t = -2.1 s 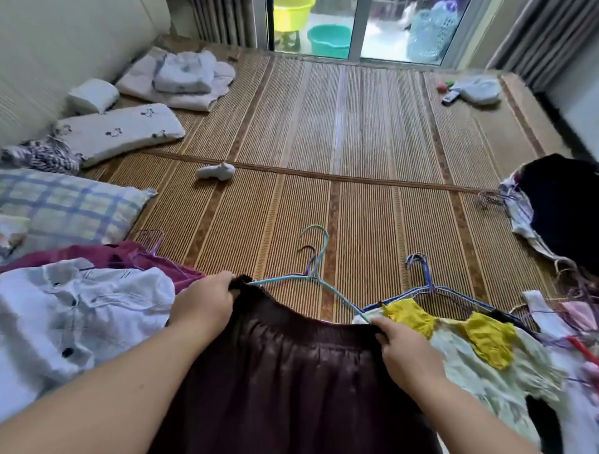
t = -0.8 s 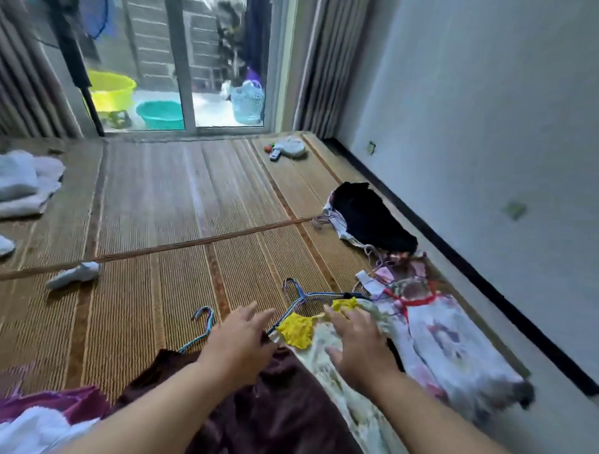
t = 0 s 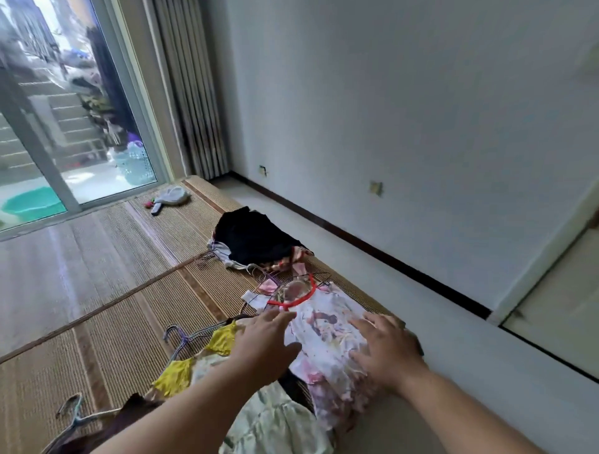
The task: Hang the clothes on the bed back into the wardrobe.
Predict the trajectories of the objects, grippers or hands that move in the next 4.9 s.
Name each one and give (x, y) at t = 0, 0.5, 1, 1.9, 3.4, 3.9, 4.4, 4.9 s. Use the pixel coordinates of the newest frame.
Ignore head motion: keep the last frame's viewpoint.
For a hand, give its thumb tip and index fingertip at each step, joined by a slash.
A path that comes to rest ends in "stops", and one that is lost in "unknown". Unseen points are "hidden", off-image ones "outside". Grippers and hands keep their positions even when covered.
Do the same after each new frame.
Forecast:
red-trimmed cartoon camisole on purple hanger: (323, 332) (323, 332) (323, 332) (323, 332) (322, 317) (331, 288) (373, 231) (439, 201)
pink floral dress on hanger: (292, 286) (292, 286) (292, 286) (292, 286) (301, 291) (319, 262) (347, 212) (418, 179)
left hand: (302, 340)/(298, 305) (348, 302)/(337, 283) (333, 254)/(328, 244) (307, 295)/(293, 289) (296, 289)/(294, 297) (305, 265)/(299, 265) (328, 218)/(340, 212) (383, 194)/(403, 185)
right hand: (348, 344)/(344, 310) (384, 294)/(375, 273) (378, 247)/(369, 236) (323, 276)/(309, 265) (298, 269)/(297, 270) (315, 235)/(315, 234) (348, 175)/(344, 178) (405, 130)/(399, 131)

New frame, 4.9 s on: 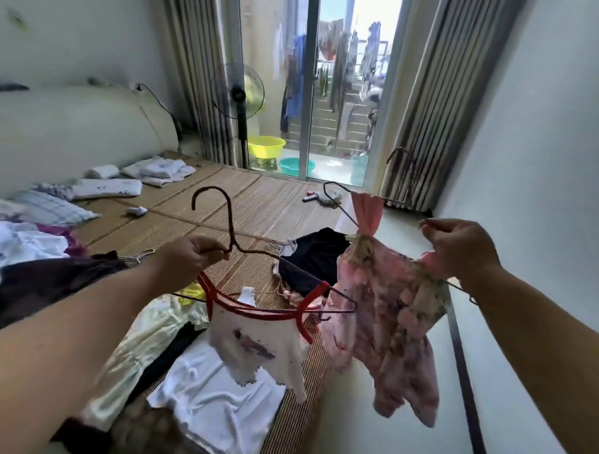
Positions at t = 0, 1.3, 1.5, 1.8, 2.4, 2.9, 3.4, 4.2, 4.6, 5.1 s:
red-trimmed cartoon camisole on purple hanger: (260, 344) (251, 348) (257, 359) (257, 365) (265, 349) stops
pink floral dress on hanger: (384, 323) (308, 289) (313, 292) (316, 296) (335, 281) (365, 279) (225, 289) outside (90, 302) (146, 289)
left hand: (222, 258)/(234, 265) (250, 288)/(261, 292) (260, 296)/(267, 300) (273, 298)/(272, 299) (344, 259)/(355, 242) (348, 215)/(345, 221) (186, 177)/(193, 183) (27, 240)/(26, 247) (108, 248)/(119, 250) (160, 247)/(163, 251)
right hand: (418, 226)/(415, 223) (344, 278)/(344, 278) (343, 291)/(340, 288) (346, 298)/(340, 292) (375, 275)/(371, 271) (403, 233)/(397, 226) (277, 197)/(275, 202) (91, 273)/(86, 278) (154, 268)/(148, 269) (196, 261)/(192, 263)

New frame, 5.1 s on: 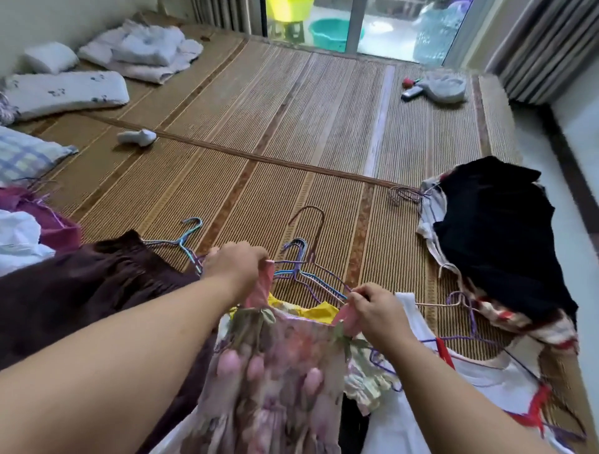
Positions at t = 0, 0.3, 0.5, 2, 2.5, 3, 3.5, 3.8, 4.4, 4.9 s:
red-trimmed cartoon camisole on purple hanger: (510, 421) (510, 421) (510, 421) (510, 421) outside outside outside outside hidden hidden
pink floral dress on hanger: (271, 384) (282, 376) (288, 375) (279, 321) (279, 321) (279, 321) (279, 321) (279, 321) (279, 321) hidden
white tank top on pink hanger: (440, 393) (440, 393) (440, 393) (440, 393) (452, 372) (500, 413) outside outside hidden hidden
left hand: (256, 260)/(264, 267) (286, 286)/(282, 264) (289, 304)/(278, 276) (464, 355)/(449, 320) (455, 356)/(452, 362) (509, 362)/(504, 364) (587, 418)/(571, 372) outside unknown
right hand: (350, 293)/(346, 301) (339, 289)/(338, 294) (318, 293)/(326, 284) (548, 366)/(549, 348) (520, 350)/(510, 352) outside outside outside unknown

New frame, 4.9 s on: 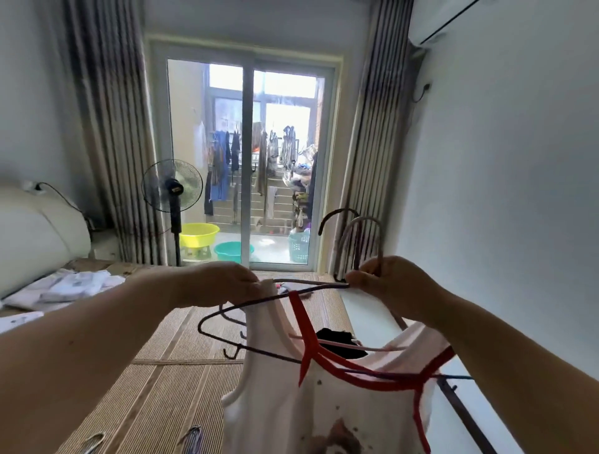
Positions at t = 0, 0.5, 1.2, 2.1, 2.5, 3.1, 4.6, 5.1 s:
red-trimmed cartoon camisole on purple hanger: (360, 417) (288, 388) (313, 391) hidden hidden hidden hidden hidden
white tank top on pink hanger: (267, 393) (199, 383) (163, 441) hidden hidden hidden hidden hidden
left hand: (267, 289)/(254, 306) (233, 288)/(247, 268) (170, 298)/(163, 316) unknown
right hand: (343, 274)/(358, 292) (258, 238)/(283, 256) (238, 283)/(227, 260) unknown

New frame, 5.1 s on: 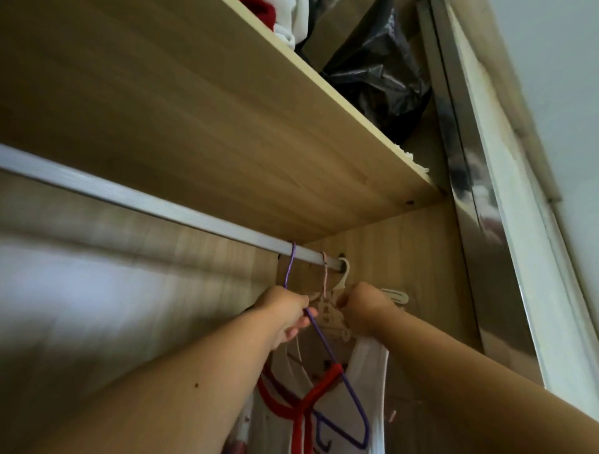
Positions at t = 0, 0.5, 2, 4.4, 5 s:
red-trimmed cartoon camisole on purple hanger: (285, 412) (319, 439) hidden hidden hidden
white tank top on pink hanger: (360, 388) (383, 408) hidden hidden hidden
left hand: (305, 298)/(310, 305) (338, 313)/(340, 313) unknown
right hand: (347, 309)/(341, 306) (349, 313)/(348, 292) unknown

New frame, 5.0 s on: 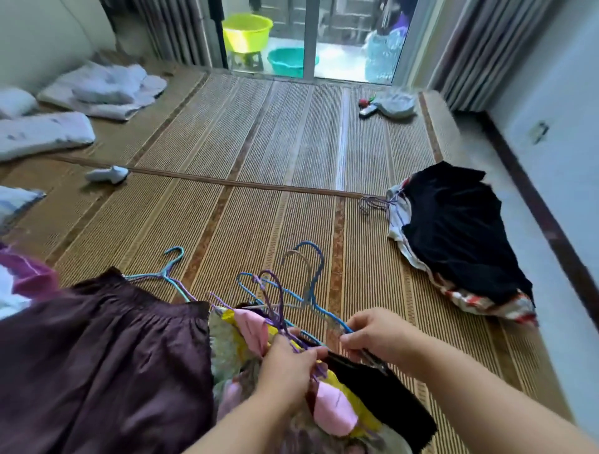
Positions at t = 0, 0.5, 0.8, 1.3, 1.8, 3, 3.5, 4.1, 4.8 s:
pale green dress with yellow collar: (360, 421) outside hidden hidden hidden hidden hidden hidden hidden
black and checkered garments on hangers: (384, 398) (389, 423) (344, 451) hidden hidden hidden hidden hidden hidden
left hand: (322, 356)/(310, 342) outside/(269, 425) unknown
right hand: (341, 342)/(342, 347) (326, 355)/(356, 393) unknown

